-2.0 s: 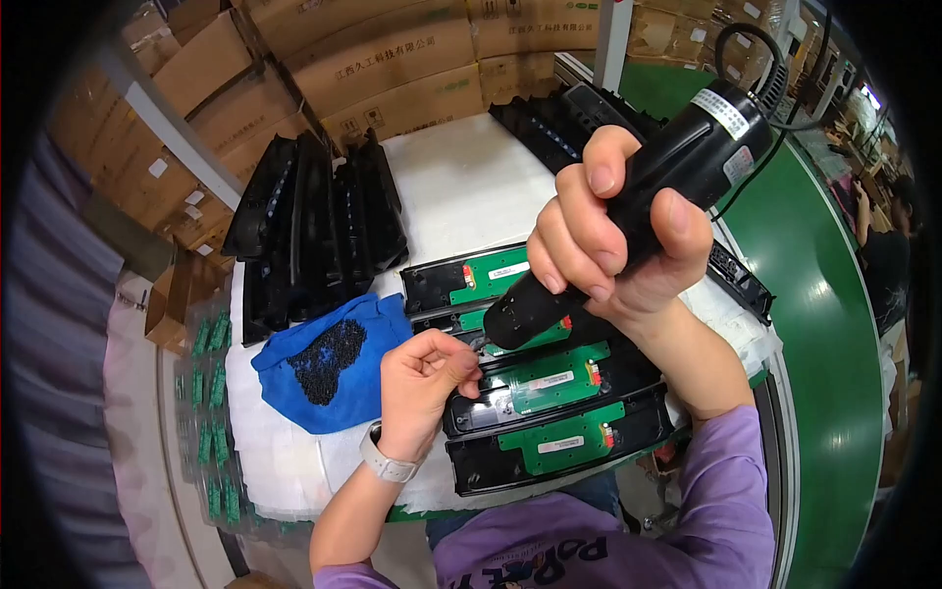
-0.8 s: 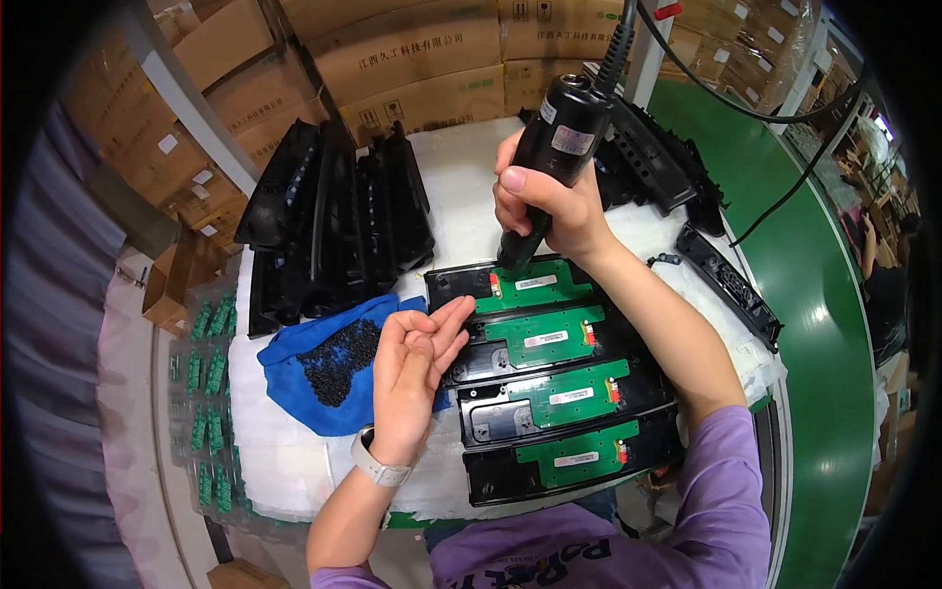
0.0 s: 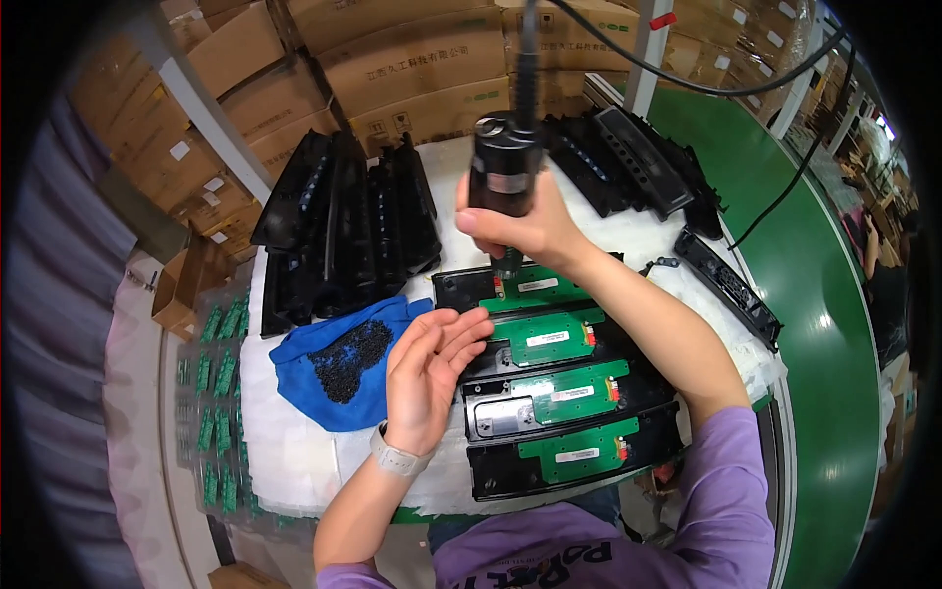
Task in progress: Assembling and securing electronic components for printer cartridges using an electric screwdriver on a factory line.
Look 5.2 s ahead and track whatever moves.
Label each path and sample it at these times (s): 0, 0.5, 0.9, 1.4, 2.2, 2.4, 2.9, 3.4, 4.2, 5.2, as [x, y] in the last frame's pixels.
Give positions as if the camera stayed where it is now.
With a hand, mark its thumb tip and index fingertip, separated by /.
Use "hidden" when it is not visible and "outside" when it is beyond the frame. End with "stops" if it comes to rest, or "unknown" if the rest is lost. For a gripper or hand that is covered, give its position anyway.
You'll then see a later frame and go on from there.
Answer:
black electric screwdriver: [505, 180] [609, 252] [648, 227] [664, 240] [539, 197] [527, 203] [481, 225] [474, 234] [653, 221] [558, 202]
left hand: [437, 324]/[458, 317] [462, 326]/[513, 323] [501, 355]/[508, 358] [502, 356]/[498, 358] [357, 362]/[334, 349] [351, 358]/[339, 356] [362, 351]/[358, 354] [402, 346]/[406, 337] [476, 350]/[482, 335] [523, 398]/[521, 352]
right hand: [459, 225]/[475, 216] [609, 287]/[553, 260] [685, 220]/[618, 208] [696, 229]/[634, 213] [486, 223]/[484, 208] [469, 233]/[474, 219] [429, 277]/[443, 257] [431, 301]/[441, 273] [656, 207]/[590, 189] [509, 237]/[522, 240]

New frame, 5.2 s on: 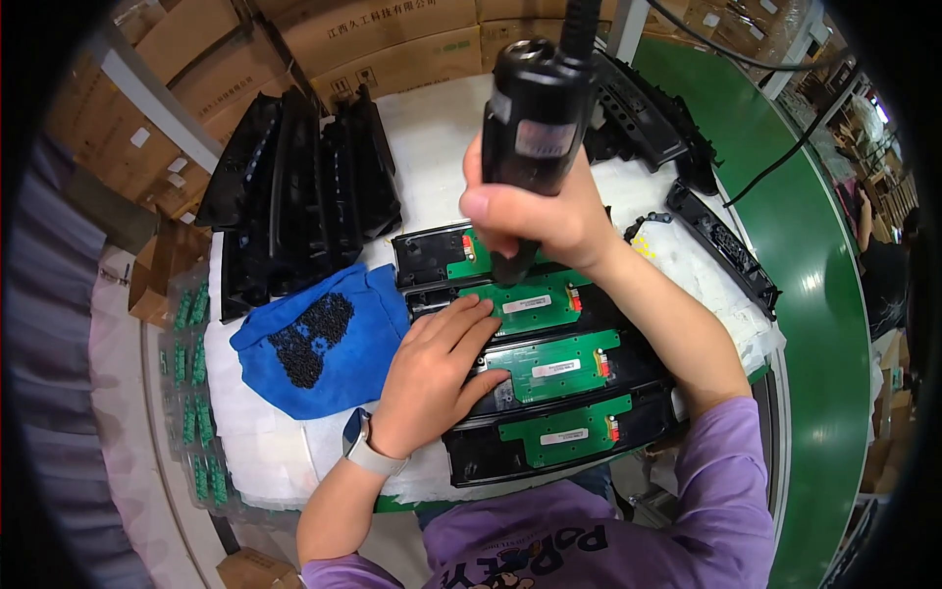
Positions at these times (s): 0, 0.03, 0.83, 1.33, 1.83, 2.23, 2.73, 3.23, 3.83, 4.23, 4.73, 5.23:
black electric screwdriver: [530, 147] [524, 152] [659, 177] [642, 184] [680, 205] [661, 226] [622, 169] [574, 172] [621, 176] [635, 204] [624, 210] [576, 193]
left hand: [501, 374]/[496, 323] [501, 373]/[496, 322] [339, 323]/[323, 320] [326, 298]/[334, 299] [427, 330]/[449, 330] [469, 361]/[477, 357] [430, 327]/[442, 327] [398, 302]/[417, 304] [401, 307]/[414, 315] [466, 355]/[464, 349] [465, 355]/[464, 346] [400, 312]/[417, 304]
right hand: [469, 193]/[486, 196] [460, 207]/[481, 207] [653, 215]/[592, 166] [603, 241]/[560, 188] [758, 215]/[645, 161] [689, 212]/[584, 185] [594, 146]/[546, 152] [494, 231]/[502, 207] [560, 236]/[524, 209] [667, 172]/[589, 166] [640, 157]/[567, 161] [497, 263]/[499, 236]

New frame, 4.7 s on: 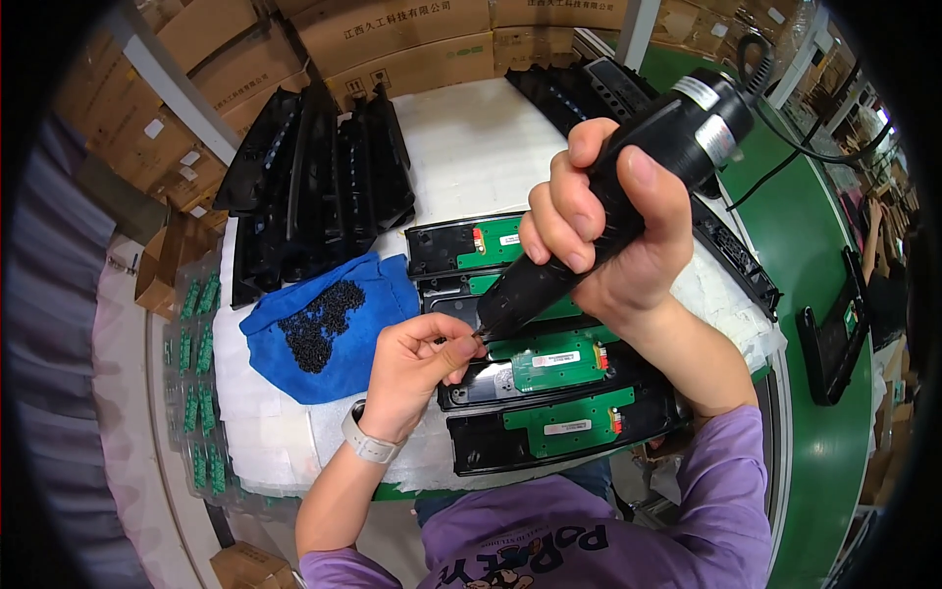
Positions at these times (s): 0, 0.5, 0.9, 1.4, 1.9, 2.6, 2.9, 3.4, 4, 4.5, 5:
black electric screwdriver: [626, 191] [583, 179] [549, 214] [674, 186] [635, 192] [600, 191] [617, 142] [600, 144] [658, 158] [665, 202] [638, 184]
left hand: [473, 340]/[472, 333] [412, 297]/[429, 291] [425, 300]/[443, 311] [451, 319]/[462, 314] [478, 348]/[481, 335] [461, 319]/[478, 324] [420, 297]/[435, 309] [417, 298]/[434, 306] [446, 315]/[457, 330] [474, 338]/[470, 342] [451, 323]/[467, 323]
right hand: [639, 144]/[575, 148] [509, 240]/[511, 219] [472, 303]/[483, 266] [696, 172]/[618, 154] [626, 162]/[572, 163] [607, 126]/[580, 150] [575, 147]/[569, 150] [552, 160]/[557, 166] [618, 169]/[570, 158] [689, 170]/[604, 161] [636, 160]/[573, 162]

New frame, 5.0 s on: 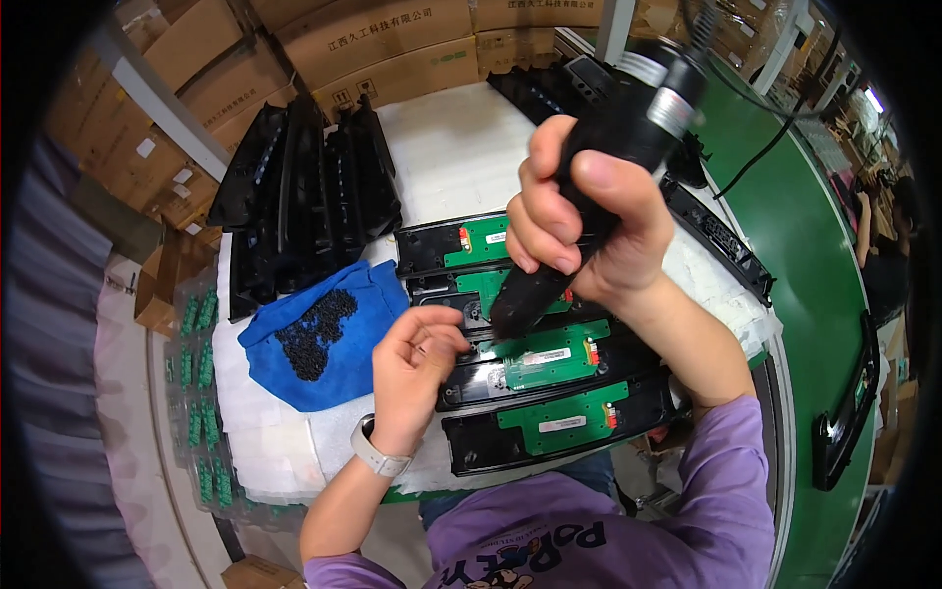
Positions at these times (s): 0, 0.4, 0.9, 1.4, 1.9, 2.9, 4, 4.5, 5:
black electric screwdriver: [603, 177] [570, 167] [552, 193] [652, 199] [647, 200] [613, 196] [637, 211] [629, 223] [621, 174]
left hand: [438, 326]/[455, 325] [388, 308]/[396, 307] [410, 313]/[417, 313] [447, 338]/[465, 348] [452, 336]/[475, 354] [332, 315]/[322, 312] [446, 337]/[455, 327] [447, 334]/[457, 327] [418, 312]/[434, 315]
right hand: [599, 154]/[540, 161] [515, 225]/[511, 209] [495, 282]/[505, 253] [713, 169]/[626, 151] [692, 172]/[604, 161] [643, 161]/[580, 158] [705, 189]/[613, 168] [678, 212]/[593, 184] [614, 156]/[561, 155]

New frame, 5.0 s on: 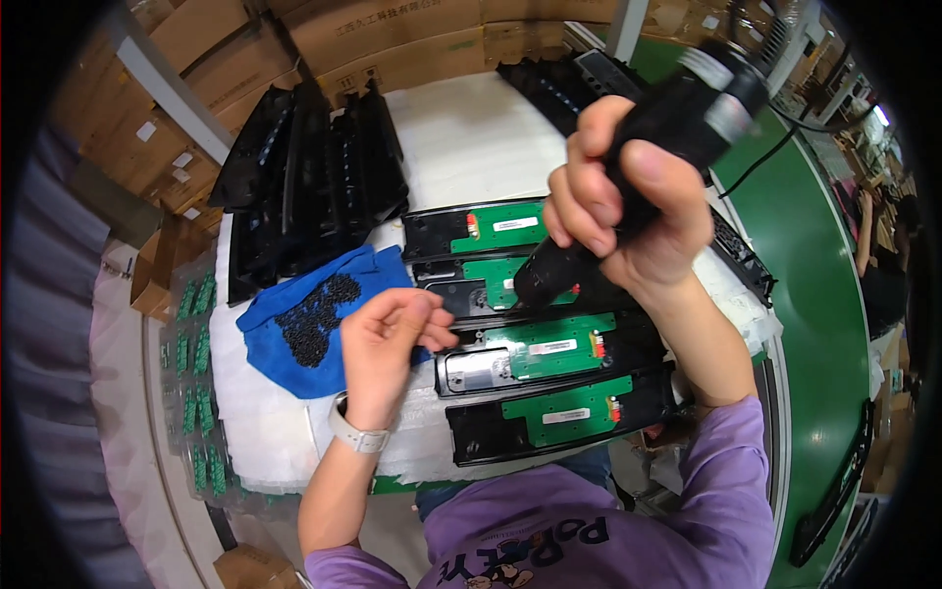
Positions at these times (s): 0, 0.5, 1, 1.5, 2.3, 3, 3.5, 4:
black electric screwdriver: [648, 165] [609, 136] [633, 146] [664, 161] [616, 186] [531, 142] [481, 143] [459, 144]
left hand: [425, 298]/[441, 302] [415, 296]/[424, 299] [422, 297]/[425, 296] [454, 315]/[458, 312] [477, 336]/[477, 323] [418, 298]/[420, 288] stops
right hand: [643, 146]/[587, 142] [563, 148]/[558, 149] unknown

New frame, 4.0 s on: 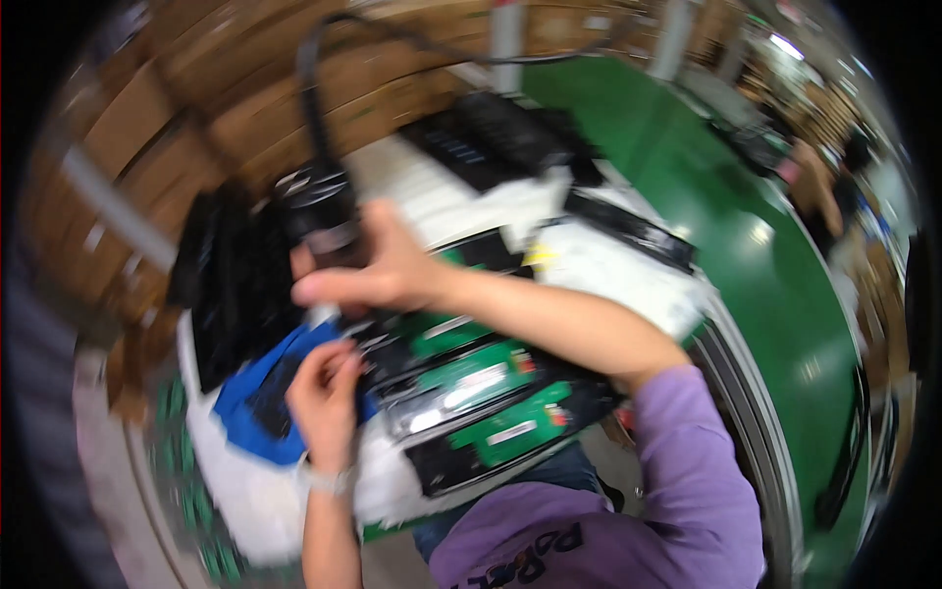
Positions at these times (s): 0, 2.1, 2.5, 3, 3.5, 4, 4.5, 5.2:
black electric screwdriver: [327, 236] [531, 174] [508, 178] [486, 177] [475, 189] [564, 224] [529, 227] [494, 208]
left hand: [348, 362]/[348, 353] [253, 410]/[250, 418] [247, 407]/[252, 410] [282, 401]/[277, 396] [395, 348]/[390, 332] [421, 360]/[423, 348] [433, 373]/[433, 361] [392, 341]/[399, 340]
right hand: [301, 294]/[315, 278] [485, 190]/[486, 193] [464, 194]/[472, 202] [446, 201]/[460, 209] [444, 233]/[458, 230] [573, 225]/[516, 208] [530, 193]/[486, 200] [447, 242]/[452, 231]

